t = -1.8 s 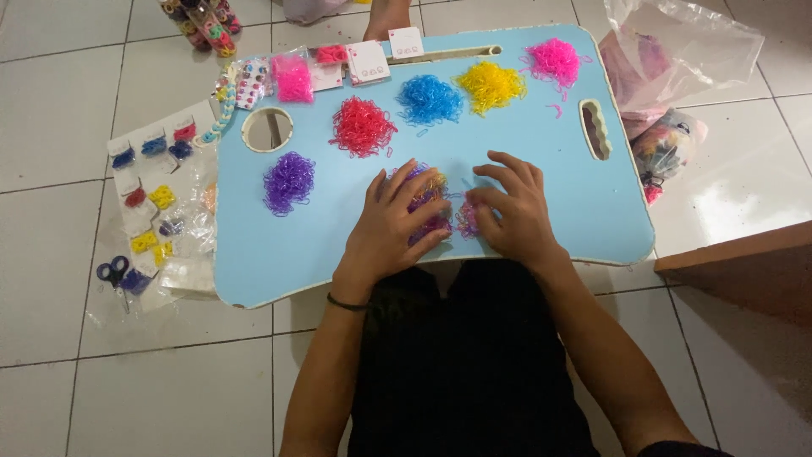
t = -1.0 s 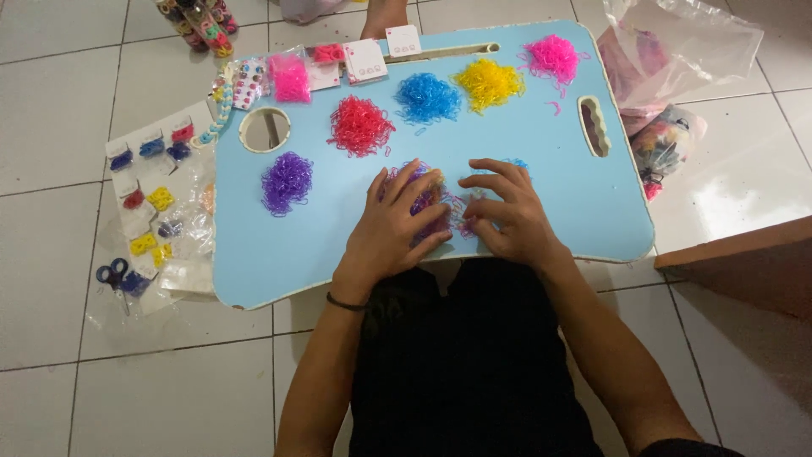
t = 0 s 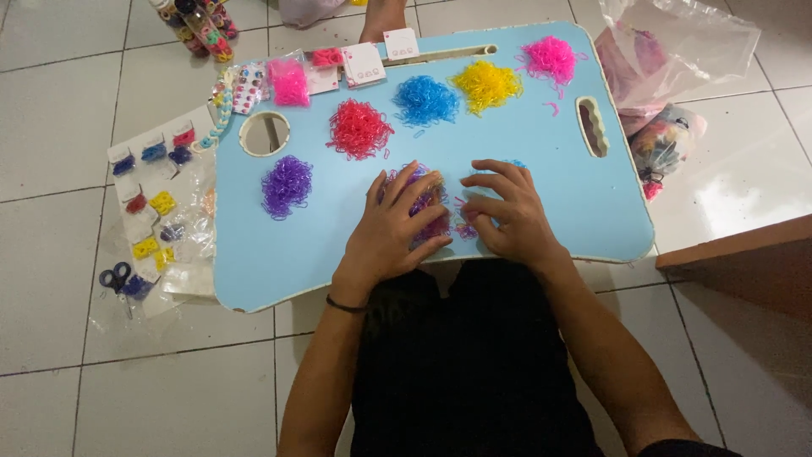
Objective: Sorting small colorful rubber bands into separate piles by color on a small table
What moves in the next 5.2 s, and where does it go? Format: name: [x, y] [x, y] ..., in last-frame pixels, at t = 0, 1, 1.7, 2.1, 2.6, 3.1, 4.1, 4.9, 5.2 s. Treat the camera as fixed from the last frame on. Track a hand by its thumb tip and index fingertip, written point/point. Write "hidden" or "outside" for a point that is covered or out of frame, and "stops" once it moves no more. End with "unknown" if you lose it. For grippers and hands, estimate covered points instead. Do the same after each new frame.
left hand: [450, 240]/[447, 210] [450, 240]/[449, 212] [447, 230]/[438, 202] [449, 233]/[442, 201] [448, 232]/[443, 204] [451, 233]/[449, 197] [445, 223]/[437, 190] [446, 225]/[440, 184] [445, 224]/[441, 186]
right hand: [479, 209]/[464, 216] [480, 208]/[467, 215] [477, 204]/[462, 202] [473, 205]/[455, 194] [474, 205]/[452, 191] [474, 203]/[454, 194] [469, 198]/[457, 178] [443, 218]/[447, 198] [448, 212]/[455, 195]

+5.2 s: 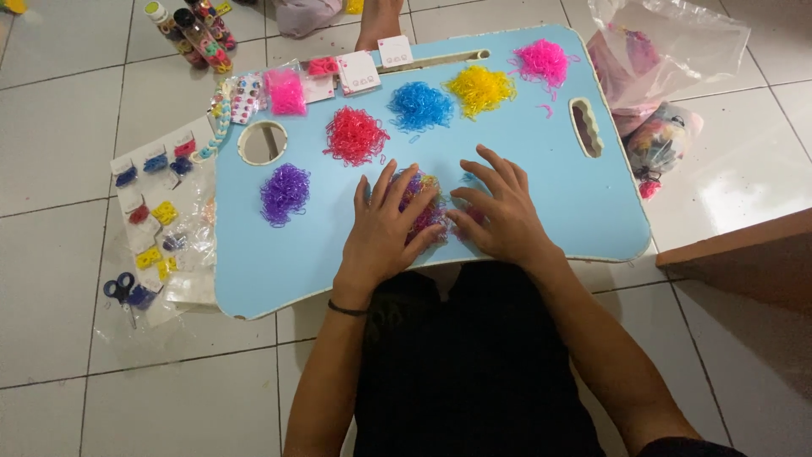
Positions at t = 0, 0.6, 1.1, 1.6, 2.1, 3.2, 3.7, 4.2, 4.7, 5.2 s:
left hand: [442, 227]/[438, 190] [444, 228]/[437, 191] [438, 223]/[430, 188] [436, 224]/[435, 198] [437, 227]/[435, 202] [445, 239]/[447, 212] stops
right hand: [445, 216]/[451, 199] [454, 208]/[449, 194] [455, 211]/[448, 203] [461, 213]/[451, 213] [469, 205]/[456, 207] [467, 209]/[450, 203] [465, 211]/[450, 207] [465, 211]/[451, 209] [467, 207]/[451, 203] [485, 194]/[467, 185]

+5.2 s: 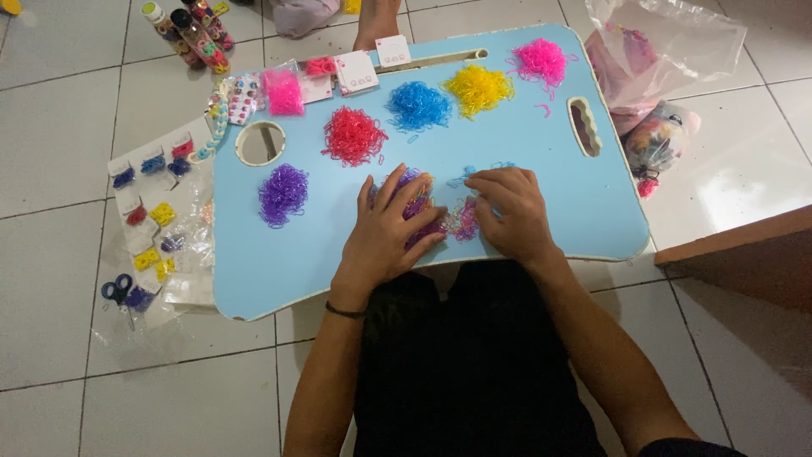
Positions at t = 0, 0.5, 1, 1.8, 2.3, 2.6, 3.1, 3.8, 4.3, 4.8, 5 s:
small clump of pink-red rubber bands: [466, 220] [465, 215] [467, 213] [480, 213] [489, 212] stops
left hand: [444, 237]/[443, 209] [443, 237]/[442, 208] [464, 247]/[462, 228] [460, 244]/[460, 226] [462, 247]/[463, 227] [462, 247]/[466, 222] [459, 245]/[461, 225] [456, 239]/[453, 221] [457, 241]/[453, 230] [458, 246]/[452, 235] [459, 249]/[455, 238]
right hand: [484, 194]/[466, 185] [480, 216]/[468, 199] [478, 213]/[472, 203] [474, 223]/[465, 215] [505, 206]/[482, 192] [535, 199]/[508, 181] [479, 219]/[472, 215] [475, 226]/[467, 217] [496, 222]/[473, 222] [490, 223]/[473, 222] [484, 236]/[464, 237]

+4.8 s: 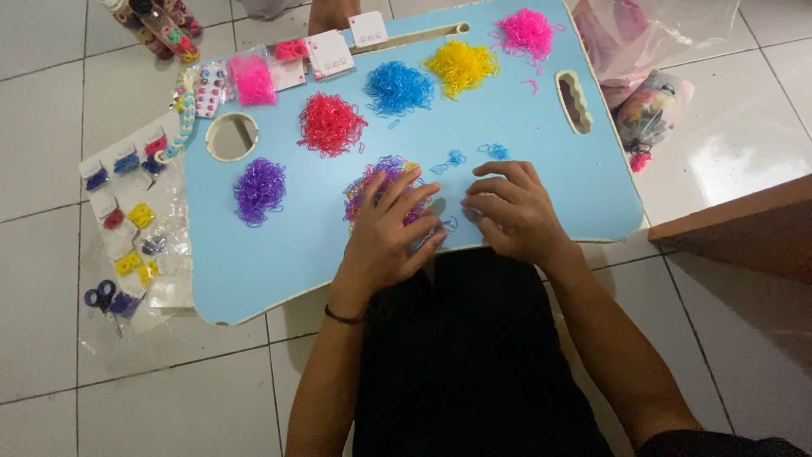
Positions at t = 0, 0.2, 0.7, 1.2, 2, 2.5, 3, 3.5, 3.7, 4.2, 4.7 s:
left hand: [446, 236]/[440, 224] [447, 239]/[443, 227] [432, 214]/[425, 206] [429, 221]/[433, 207] [425, 221]/[430, 213] [422, 217]/[429, 212] [420, 215]/[424, 209] [412, 211]/[416, 203] [414, 211]/[418, 202] stops
right hand: [478, 210]/[461, 210] [472, 224]/[452, 226] [474, 205]/[460, 199] [457, 224]/[439, 203] [464, 226]/[454, 217] [459, 231]/[445, 217] [453, 242]/[435, 223] [441, 256]/[424, 219] [446, 252]/[433, 218] [445, 260]/[434, 226] [442, 265]/[427, 232]

